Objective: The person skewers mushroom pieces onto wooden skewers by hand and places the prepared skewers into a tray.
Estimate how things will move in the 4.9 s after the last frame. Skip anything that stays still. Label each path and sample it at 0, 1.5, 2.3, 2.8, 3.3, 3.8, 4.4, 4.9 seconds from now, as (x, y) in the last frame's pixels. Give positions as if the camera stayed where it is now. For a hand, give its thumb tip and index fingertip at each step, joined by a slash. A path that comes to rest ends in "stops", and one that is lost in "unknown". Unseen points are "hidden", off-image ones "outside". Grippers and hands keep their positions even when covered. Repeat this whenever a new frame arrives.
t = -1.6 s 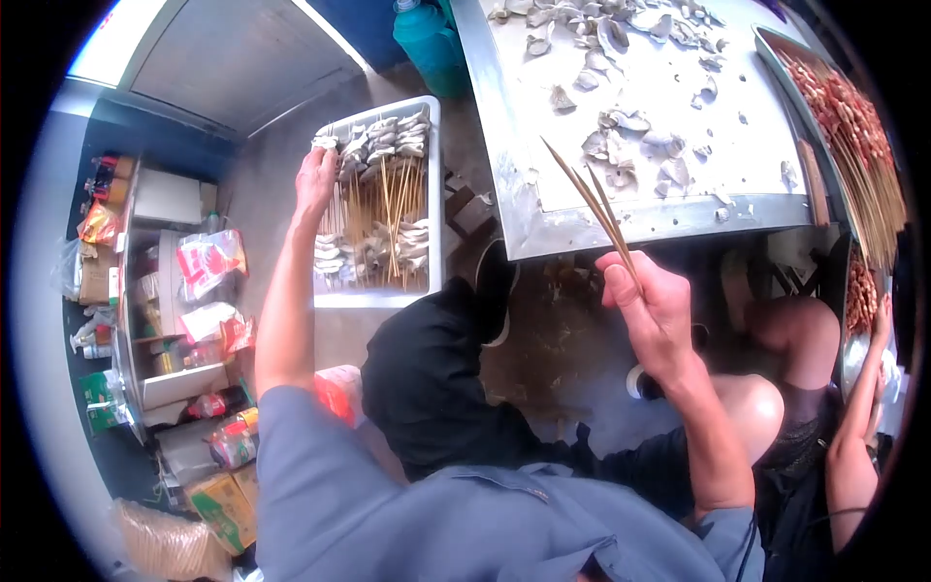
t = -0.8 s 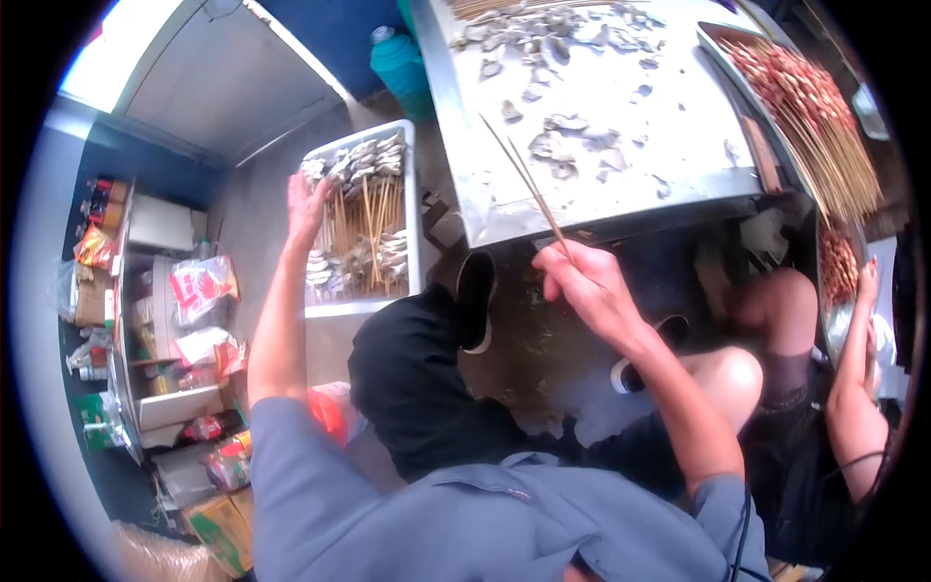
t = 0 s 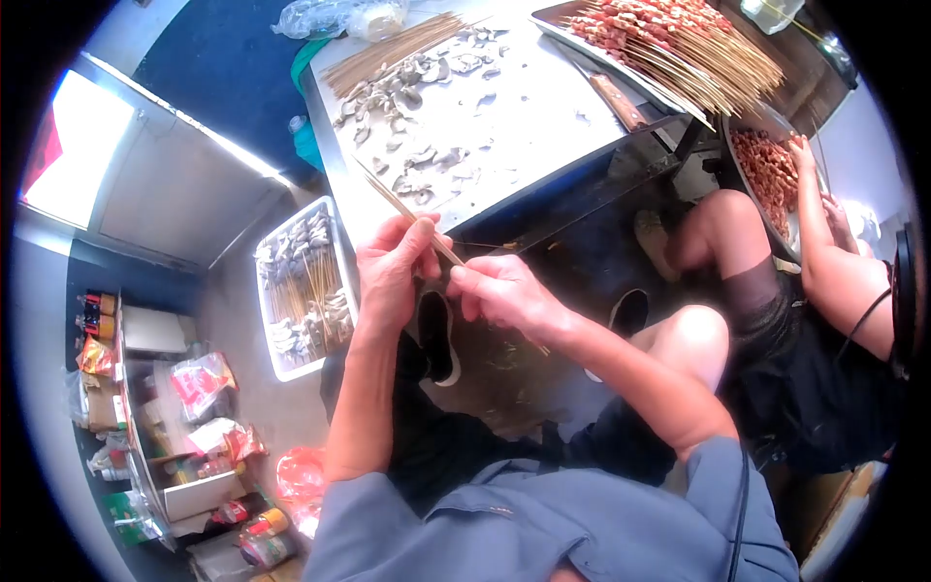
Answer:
bunch of wooden skewers: (444, 250) (501, 138) (536, 104) (556, 91) (524, 99) (509, 94) (553, 85) (530, 83)
broad oyster mushroom piece: hidden (443, 58) (463, 72) (506, 133) (498, 147) (510, 140) stops
left hand: (420, 219)/(437, 216) (405, 66)/(405, 63) (456, 59)/(460, 59) (490, 121)/(500, 113) (490, 137)/(493, 130) (441, 102)/(444, 88) (491, 30)/(490, 19) (482, 76)/(482, 77)
right hand: (456, 270)/(456, 299) (530, 191)/(530, 181) (547, 156)/(549, 164) (539, 128)/(543, 126) (511, 140)/(507, 138) (509, 136)/(507, 131) (551, 131)/(542, 131) (536, 138)/(527, 149)

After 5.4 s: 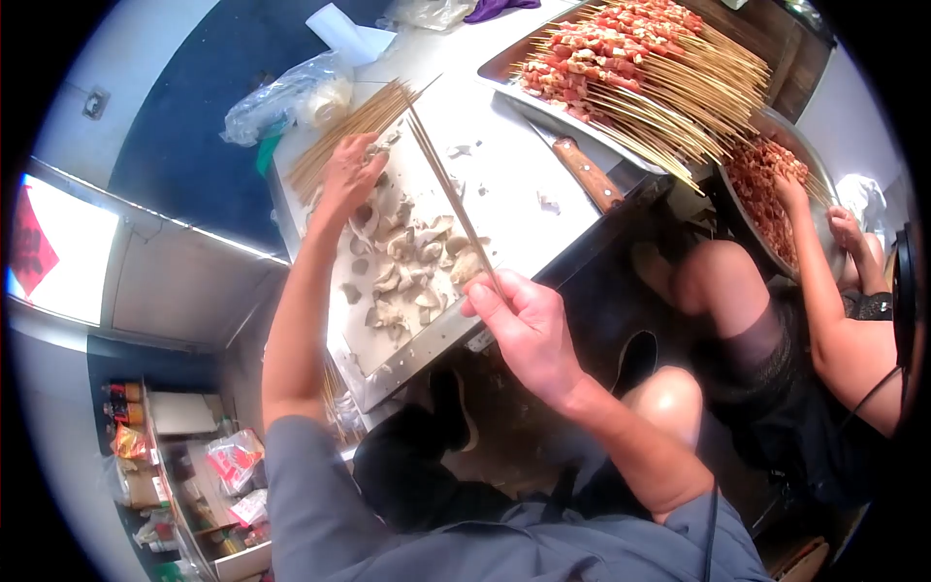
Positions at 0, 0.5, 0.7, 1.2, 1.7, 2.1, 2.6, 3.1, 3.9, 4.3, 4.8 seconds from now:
bunch of wooden skewers: (458, 211) (427, 227) (419, 240) (412, 245) (406, 277) (408, 286) (408, 288) (414, 290) (522, 324) (477, 319) (442, 311)
left hand: (383, 156)/(378, 143) (392, 214)/(390, 214) (341, 177)/(343, 175) (326, 165)/(325, 160) (332, 220)/(339, 203) (314, 228)/(314, 208) (329, 211)/(331, 202) (365, 220)/(375, 207) (503, 394)/(551, 413) (478, 383)/(515, 392) (431, 379)/(447, 372)
right hand: (478, 288)/(478, 305) (469, 305)/(477, 319) (464, 310)/(471, 321) (463, 307)/(474, 319) (455, 319)/(464, 325) (446, 326)/(455, 341) (441, 331)/(456, 346) (442, 330)/(456, 344) (502, 270)/(475, 289) (460, 317)/(442, 333) (450, 345)/(435, 347)

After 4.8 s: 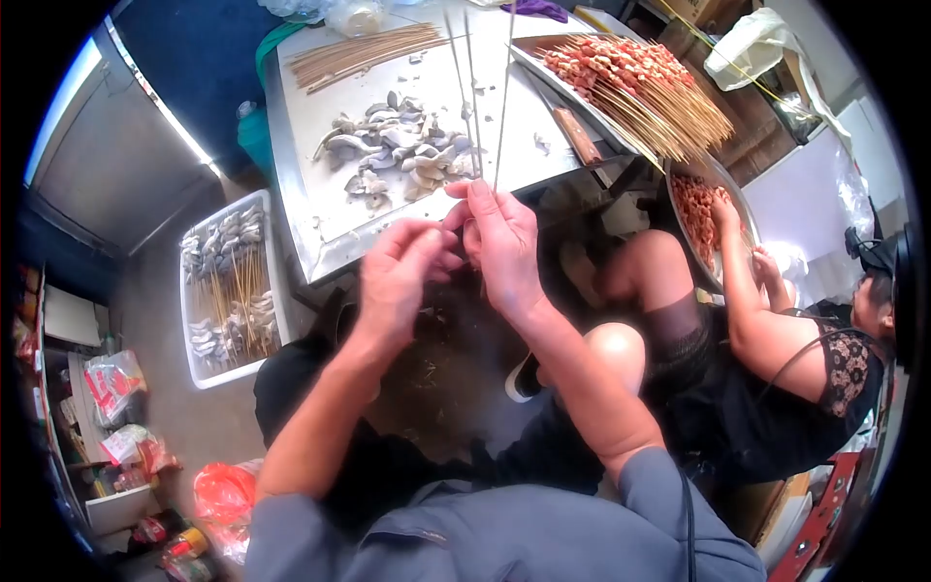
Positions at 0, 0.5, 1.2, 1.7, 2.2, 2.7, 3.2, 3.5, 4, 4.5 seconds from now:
bunch of wooden skewers: (483, 153) (460, 154) (438, 171) (424, 190) (424, 193) (422, 193) (434, 191) (472, 168) stops
gray oyster mushroom piece: hidden hidden (367, 151) (353, 142) (343, 135) (340, 129) (393, 167) (429, 158) (451, 148) (440, 149)
left hand: (430, 230)/(445, 230) (400, 136)/(386, 131) (360, 149)/(363, 140) (353, 143)/(350, 132) (328, 142)/(330, 131) (326, 140)/(324, 129) (365, 163)/(381, 151) (405, 155)/(405, 143) (381, 163)/(377, 167) (372, 180)/(367, 177)
right hand: (483, 181)/(450, 194) (476, 201)/(467, 204) (474, 225)/(472, 225) (464, 237)/(470, 235) (455, 240)/(463, 247) (453, 240)/(455, 247) (461, 235)/(464, 243) (492, 205)/(490, 217) (495, 213)/(495, 223) (491, 216)/(491, 227)

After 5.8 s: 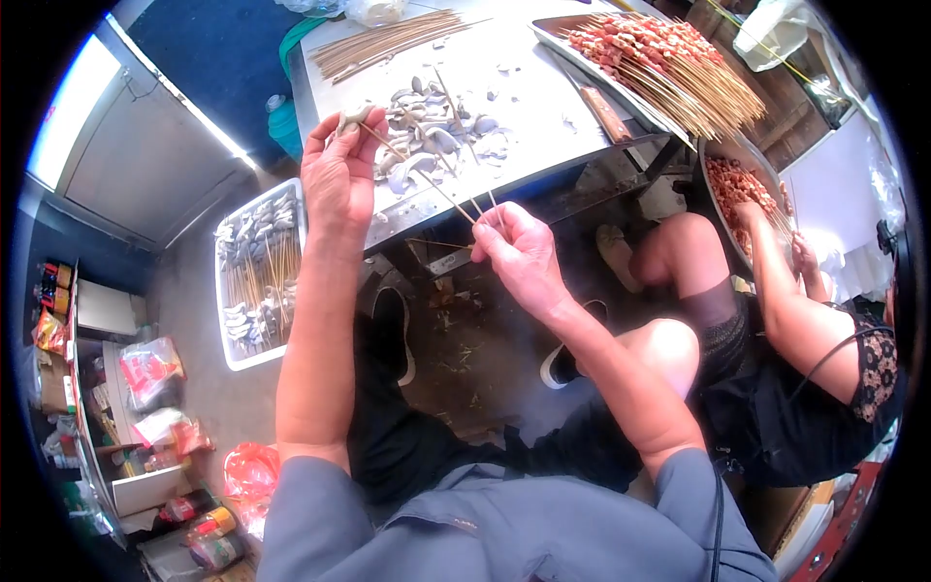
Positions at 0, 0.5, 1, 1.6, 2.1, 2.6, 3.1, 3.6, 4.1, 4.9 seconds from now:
bunch of wooden skewers: (455, 180) (460, 180) (480, 165) (487, 158) (457, 180) (452, 183) (459, 181) (471, 173) (529, 140) (466, 178)
gray oyster mushroom piece: (417, 164) (422, 165) (454, 147) (461, 145) (427, 174) (423, 179) (426, 171) (443, 162) (500, 133) (441, 176)
gray oyster mushroom piece: (351, 121) (363, 123) (427, 145) (438, 139) (408, 162) (403, 167) (406, 166) (428, 162) (484, 122) (426, 166)
gray oyster mushroom piece: hidden hidden hidden (381, 138) (362, 131) (357, 131) (359, 124) (414, 157) (471, 110) (413, 158)
left hand: (349, 127)/(340, 116) (353, 123)/(347, 118) (395, 137)/(398, 132) (376, 143)/(379, 131) (361, 134)/(355, 116) (357, 134)/(347, 118) (346, 130)/(349, 110) (387, 144)/(410, 141) (442, 136)/(450, 128) (380, 121)/(372, 111)
right hand: (480, 227)/(482, 236) (481, 230)/(483, 238) (492, 213)/(493, 224) (499, 209)/(500, 219) (479, 228)/(481, 235) (475, 232)/(476, 239) (478, 229)/(479, 236) (486, 220)/(486, 230) (531, 186)/(529, 198) (486, 226)/(486, 234)

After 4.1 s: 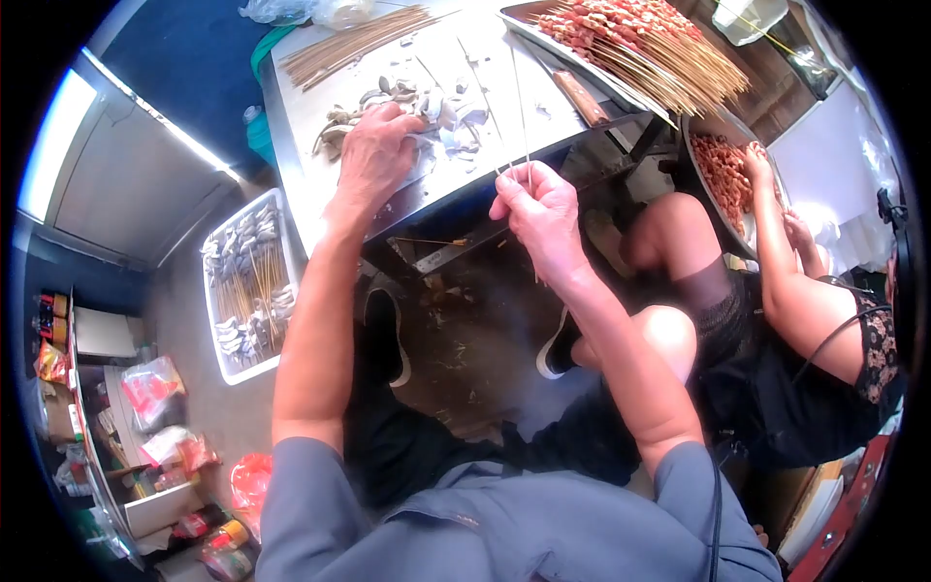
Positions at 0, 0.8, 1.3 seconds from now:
bunch of wooden skewers: (496, 131) (435, 176) (441, 175)
gray oyster mushroom piece: (465, 127) (410, 176) (413, 172)
gray oyster mushroom piece: (448, 116) (393, 168) (395, 166)
gray oyster mushroom piece: (433, 106) (380, 161) (383, 159)
left hand: (409, 135)/(417, 126) (345, 126)/(336, 117) (348, 131)/(339, 120)
right hand: (502, 178)/(501, 191) (459, 223)/(460, 232) (459, 225)/(461, 234)

